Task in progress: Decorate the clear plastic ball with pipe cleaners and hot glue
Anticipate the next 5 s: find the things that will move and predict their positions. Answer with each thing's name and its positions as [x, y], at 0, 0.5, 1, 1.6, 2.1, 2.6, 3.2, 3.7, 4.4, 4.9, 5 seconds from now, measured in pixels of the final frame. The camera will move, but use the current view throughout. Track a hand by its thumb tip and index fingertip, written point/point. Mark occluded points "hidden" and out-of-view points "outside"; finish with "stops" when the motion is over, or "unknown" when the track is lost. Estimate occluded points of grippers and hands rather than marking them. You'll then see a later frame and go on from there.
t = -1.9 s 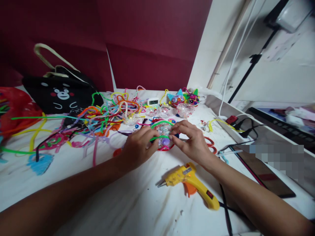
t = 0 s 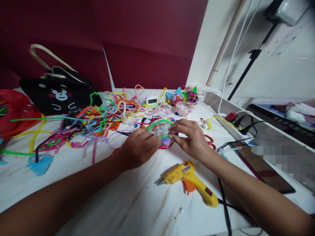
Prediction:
left hand: [156, 147]/[162, 144] [159, 143]/[161, 142] [160, 135]/[159, 139] [163, 136]/[167, 118] [162, 137]/[167, 119] [163, 135]/[166, 118] stops
right hand: [169, 136]/[170, 135] [170, 136]/[170, 135] [169, 136]/[169, 136] [169, 136]/[170, 135] [169, 136]/[170, 135] [169, 134]/[170, 134] [168, 133]/[170, 134] [181, 123]/[176, 121] [182, 133]/[170, 127] [179, 131]/[169, 123] [173, 135]/[167, 124]

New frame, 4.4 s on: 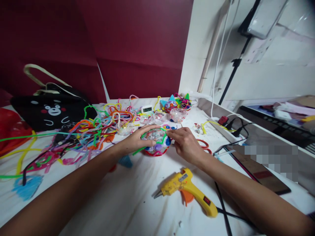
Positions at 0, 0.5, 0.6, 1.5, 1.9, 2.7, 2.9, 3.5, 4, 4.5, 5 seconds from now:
right hand: [177, 141]/[164, 135] [173, 139]/[164, 132] [167, 144]/[161, 134] [168, 149]/[160, 144] [168, 150]/[159, 145] [169, 149]/[159, 144] [169, 144]/[162, 139] [166, 141]/[164, 140] [166, 141]/[164, 139] [172, 138]/[170, 132] [187, 191]/[183, 176]

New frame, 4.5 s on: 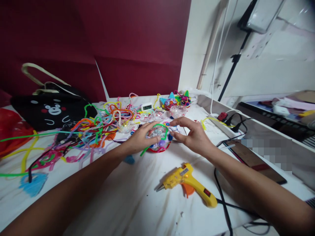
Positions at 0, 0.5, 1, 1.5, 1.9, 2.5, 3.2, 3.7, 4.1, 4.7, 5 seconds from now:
decorated clear plastic ball: [157, 137] [158, 137] [157, 141] [158, 144] [155, 144] stops
green pipe cleaner: [159, 125] [160, 126] [160, 130] [159, 135] [156, 137] [155, 137] [153, 137] [153, 138] [157, 137] stops
yellow hot glue gun: [186, 179] [187, 178] [187, 178] [185, 177] [189, 170] [200, 148] [195, 147] [191, 148] [188, 147] [188, 149] [190, 150]
left hand: [160, 137]/[160, 122] [159, 141]/[158, 124] [155, 148]/[156, 127] [155, 155]/[156, 129] [155, 157]/[154, 130] [155, 156]/[154, 130] [155, 156]/[155, 133] [155, 156]/[157, 135] stops
right hand: [172, 133]/[171, 128] [188, 184]/[184, 170] [195, 189]/[199, 184] [198, 190]/[199, 186] [199, 182]/[198, 177] [197, 164]/[201, 149] [194, 159]/[190, 149] [190, 160]/[186, 152] [187, 159]/[186, 154] [191, 160]/[185, 149] [192, 161]/[187, 150]

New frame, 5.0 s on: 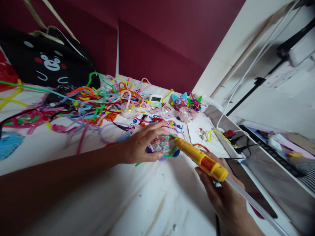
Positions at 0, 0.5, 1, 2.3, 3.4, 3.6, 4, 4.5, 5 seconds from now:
yellow hot glue gun: [203, 161] [205, 162] [205, 161] [206, 162] [202, 163] [200, 164] [200, 165] [205, 164] [217, 158]
right hand: [200, 173]/[200, 160] [202, 175]/[202, 164] [203, 174]/[202, 162] [202, 175]/[202, 164] [200, 176]/[201, 160] [201, 177]/[199, 162] [202, 177]/[203, 158] [204, 177]/[206, 160] [211, 174]/[209, 168]

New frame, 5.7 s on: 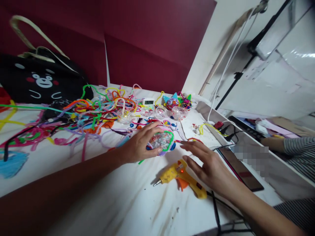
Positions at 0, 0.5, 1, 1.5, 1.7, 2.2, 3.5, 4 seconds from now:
green pipe cleaner: [168, 132] [167, 132] [169, 134] [170, 143] [170, 143] [161, 132] [170, 132] [170, 132]
right hand: [187, 158]/[179, 151] [176, 143]/[166, 134] [175, 141]/[167, 132] [175, 139]/[168, 130] [176, 138]/[169, 130] [176, 138]/[168, 133] [179, 143]/[171, 134] [180, 144]/[170, 134]

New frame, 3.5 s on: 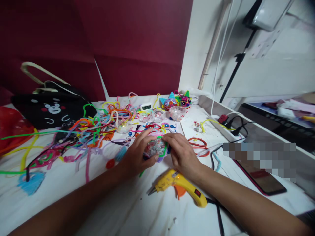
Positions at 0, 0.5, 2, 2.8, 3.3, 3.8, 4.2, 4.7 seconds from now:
green pipe cleaner: [161, 138] [161, 138] [160, 138] [159, 140] [152, 141] [155, 140] stops

